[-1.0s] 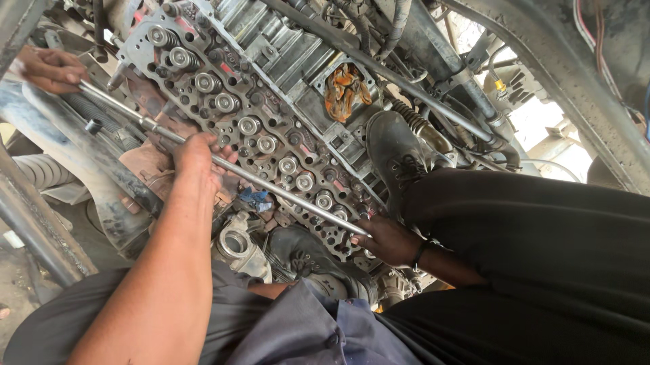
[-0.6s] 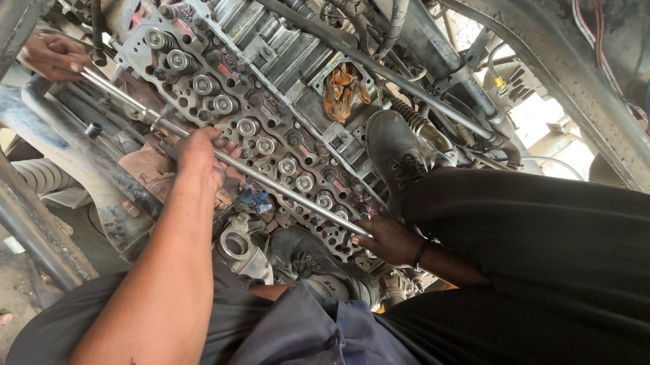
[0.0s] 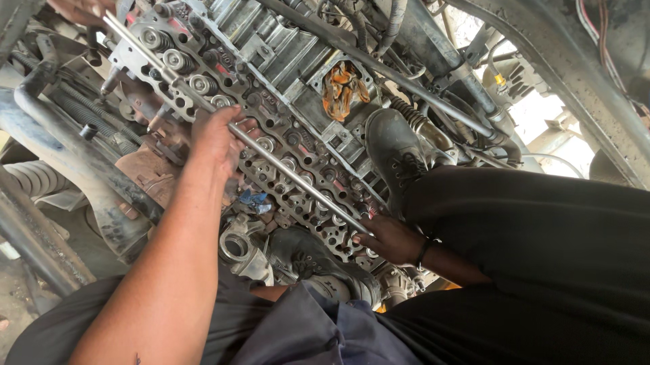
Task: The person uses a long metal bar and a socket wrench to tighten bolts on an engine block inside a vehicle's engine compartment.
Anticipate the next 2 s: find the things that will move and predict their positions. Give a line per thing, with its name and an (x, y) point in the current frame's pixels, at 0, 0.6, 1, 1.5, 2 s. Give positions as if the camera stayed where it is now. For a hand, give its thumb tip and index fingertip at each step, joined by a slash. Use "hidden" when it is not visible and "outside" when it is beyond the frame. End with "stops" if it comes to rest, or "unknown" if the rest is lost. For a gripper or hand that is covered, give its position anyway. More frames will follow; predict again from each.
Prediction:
long metal socket wrench bar: (240, 133) (230, 130) (212, 151) (209, 205) (203, 208)
left hand: (234, 111)/(232, 108) (230, 107)/(228, 107) (185, 123)/(192, 127) (174, 181)/(191, 189) (182, 194)/(188, 197)
right hand: (356, 240)/(365, 236) (354, 238)/(366, 234) (360, 246)/(368, 239) (365, 272)/(352, 255) (359, 276)/(352, 265)

